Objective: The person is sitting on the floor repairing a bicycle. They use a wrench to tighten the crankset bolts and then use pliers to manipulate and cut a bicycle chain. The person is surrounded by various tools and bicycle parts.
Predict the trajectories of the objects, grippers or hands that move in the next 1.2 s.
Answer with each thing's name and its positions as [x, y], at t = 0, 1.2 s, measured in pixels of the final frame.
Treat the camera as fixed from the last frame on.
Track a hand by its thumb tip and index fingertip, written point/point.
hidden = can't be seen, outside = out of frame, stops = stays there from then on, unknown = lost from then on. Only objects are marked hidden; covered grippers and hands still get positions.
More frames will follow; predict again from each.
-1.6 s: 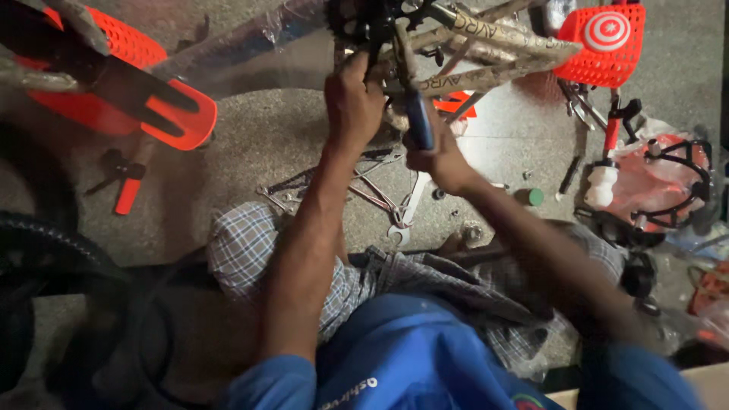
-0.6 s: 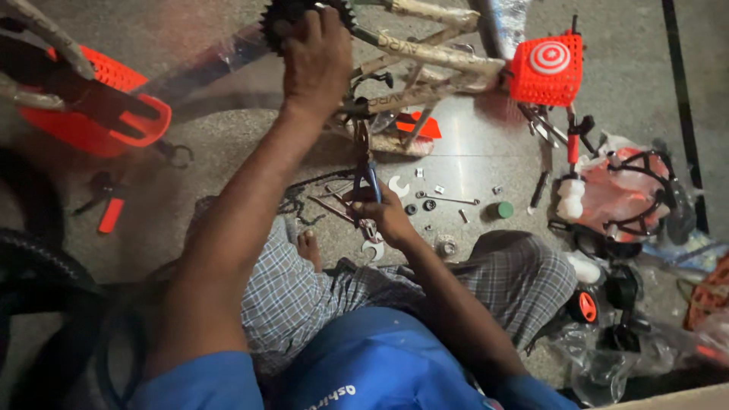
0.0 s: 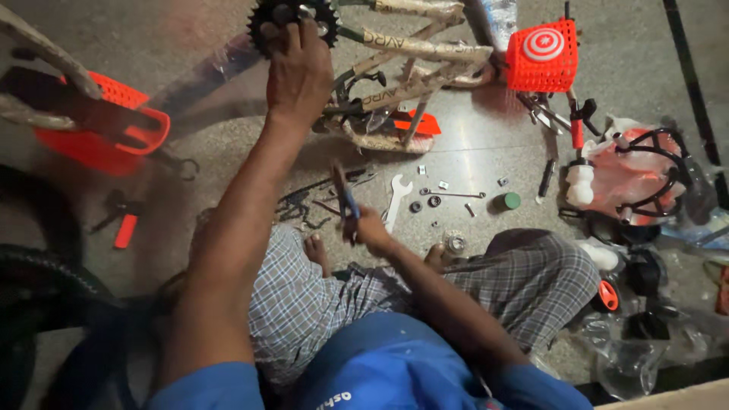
blue-handled pliers: [345, 199] [356, 95]
left hand: [324, 56]/[315, 47] [315, 68]/[317, 35]
right hand: [347, 225]/[344, 218] [371, 139]/[365, 99]

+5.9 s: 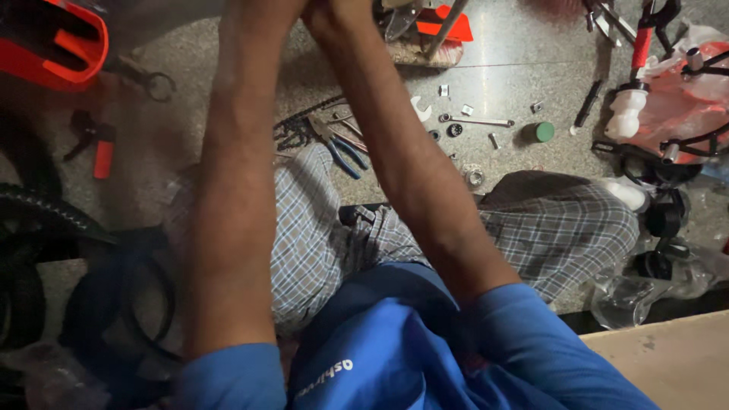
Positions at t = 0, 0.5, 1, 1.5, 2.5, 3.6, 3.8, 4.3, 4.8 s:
bicycle frame with black chainring: [424, 25] [372, 8] outside hidden hidden hidden hidden hidden hidden
black bicycle chain: [296, 125] [296, 125] [296, 125] [283, 112] [293, 115] [292, 120] [294, 119] [299, 115] [299, 116]
silver pliers: [343, 121] [343, 121] [343, 121] [357, 73] [363, 73] stops

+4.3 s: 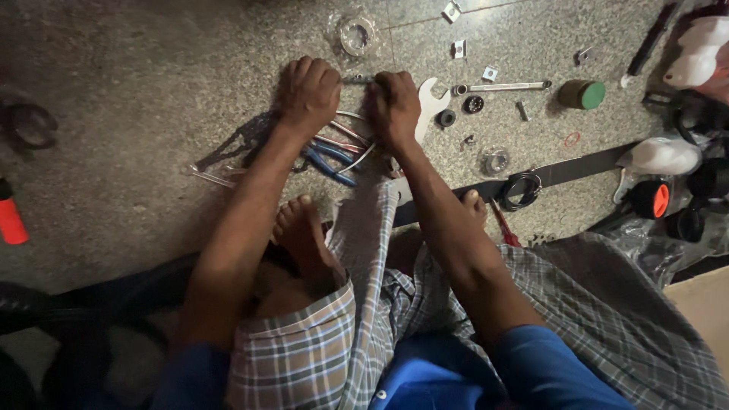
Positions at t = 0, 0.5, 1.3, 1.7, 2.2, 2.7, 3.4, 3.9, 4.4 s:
blue-handled pliers: [326, 156] [326, 156] [318, 188] [319, 198] [315, 192] [311, 186] [334, 164] [356, 141] [354, 89]
black bicycle chain: [251, 133] [251, 135] [250, 133] [247, 132] [244, 133] [243, 132] [245, 132] [244, 128] [236, 127]
bearing ring in clear plastic: [355, 35] [355, 35] [355, 35] [348, 38] [345, 23] stops
left hand: [337, 86]/[334, 82] [338, 89]/[335, 87] [340, 85]/[335, 84] [336, 82]/[333, 82] [335, 82]/[328, 84] [332, 74]/[326, 77] [331, 76]/[326, 80] [333, 73]/[327, 77] [326, 76]/[323, 79]
right hand: [373, 87]/[378, 81] [368, 104]/[375, 94] [344, 191]/[343, 182] [367, 83]/[364, 54] [351, 165]/[350, 154] [332, 211]/[333, 187] [330, 201]/[331, 181] [362, 171]/[365, 130] [368, 127]/[387, 89]

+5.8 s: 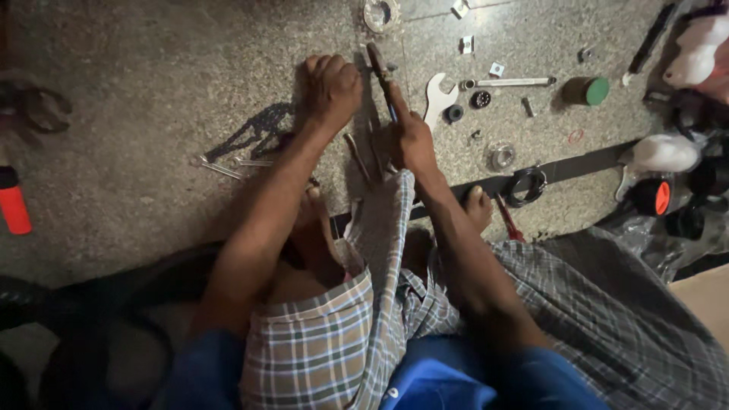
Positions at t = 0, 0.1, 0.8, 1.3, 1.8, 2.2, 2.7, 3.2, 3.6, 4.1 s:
blue-handled pliers: [385, 87] [389, 81] [387, 79] [404, 99] [402, 176] stops
black bicycle chain: [265, 122] [265, 119] [263, 119] [265, 121] [269, 124] [264, 128] [264, 131] [272, 116] [282, 114] [277, 129]
left hand: [359, 74]/[355, 76] [357, 73]/[355, 74] [357, 73]/[355, 75] [357, 75]/[355, 79] [360, 77]/[358, 81] [357, 81]/[353, 84] [358, 86]/[352, 81] [208, 142]/[204, 130] [232, 172]/[230, 170] [243, 177]/[237, 171]
right hand: [397, 129]/[396, 84] [398, 127]/[401, 84] [399, 124]/[400, 84] [397, 150]/[415, 110] [384, 101]/[376, 70] [381, 105]/[370, 74] [376, 102]/[367, 74] [382, 91]/[374, 65] [381, 96]/[381, 67] [394, 106]/[394, 76]

